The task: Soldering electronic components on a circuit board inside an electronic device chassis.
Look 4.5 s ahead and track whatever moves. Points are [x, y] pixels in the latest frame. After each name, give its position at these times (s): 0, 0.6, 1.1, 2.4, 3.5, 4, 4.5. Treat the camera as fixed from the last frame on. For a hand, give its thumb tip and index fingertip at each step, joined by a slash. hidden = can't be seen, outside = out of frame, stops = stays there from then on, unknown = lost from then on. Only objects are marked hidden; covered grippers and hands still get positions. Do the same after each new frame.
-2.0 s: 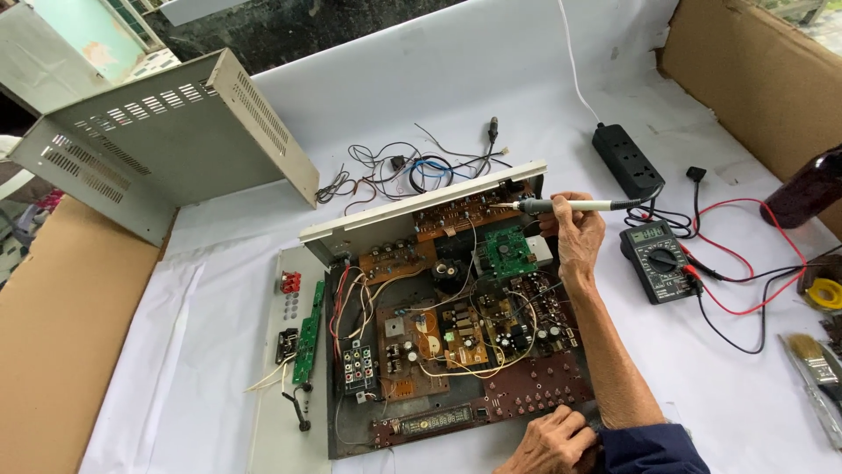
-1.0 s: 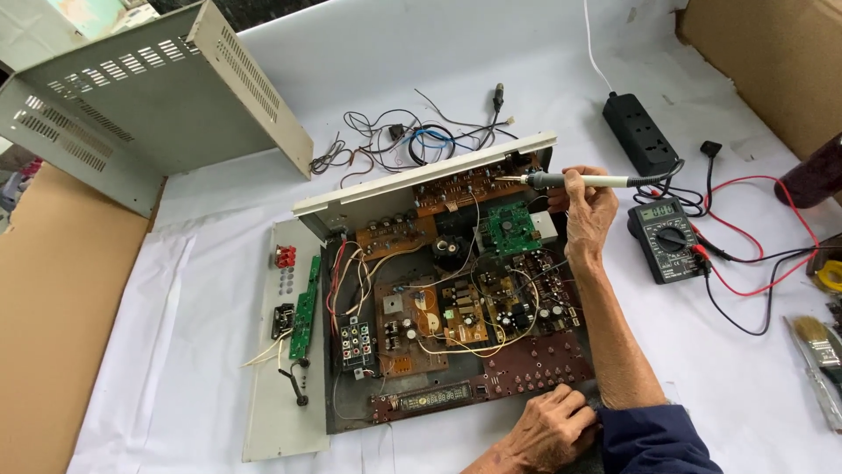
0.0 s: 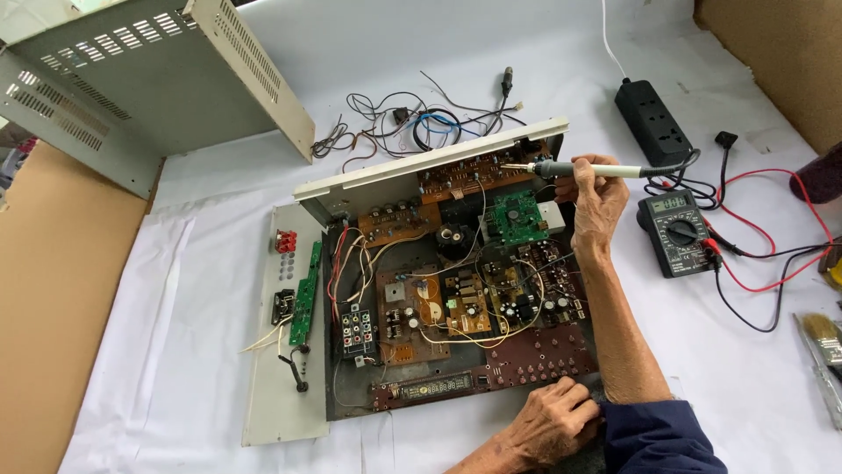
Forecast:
gray and white soldering iron: [581, 170] [566, 170] [551, 173] [573, 171] [565, 167] [566, 171] [571, 172]
right hand: [582, 161]/[577, 163] [564, 163]/[559, 163] [546, 170]/[541, 167] [569, 164]/[565, 166] stops

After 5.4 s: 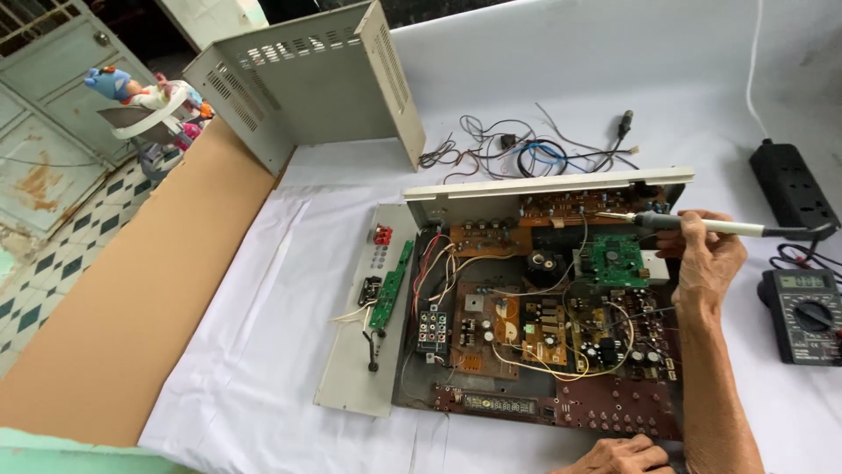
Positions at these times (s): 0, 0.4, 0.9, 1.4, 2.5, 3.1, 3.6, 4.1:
gray and white soldering iron: [692, 224] [699, 226] [701, 226] [698, 225] [707, 226] stops
right hand: [690, 214]/[686, 215] [691, 213]/[688, 214] [699, 216]/[693, 216] [694, 219]/[692, 218] [705, 218]/[702, 219] stops

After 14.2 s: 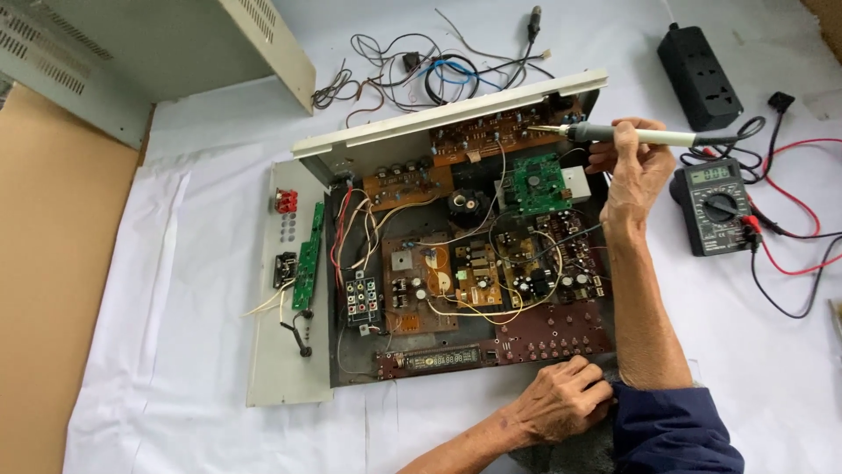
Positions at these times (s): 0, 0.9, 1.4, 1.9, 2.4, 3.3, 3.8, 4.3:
gray and white soldering iron: [625, 134] [628, 135] [629, 135] [628, 135] [627, 135] [635, 131] [630, 132] [650, 130]
right hand: [626, 124]/[619, 125] [626, 124]/[619, 126] [625, 122]/[619, 126] [625, 123]/[618, 126] [624, 122]/[617, 126] [628, 124]/[621, 129] [625, 122]/[620, 123] [651, 121]/[642, 125]

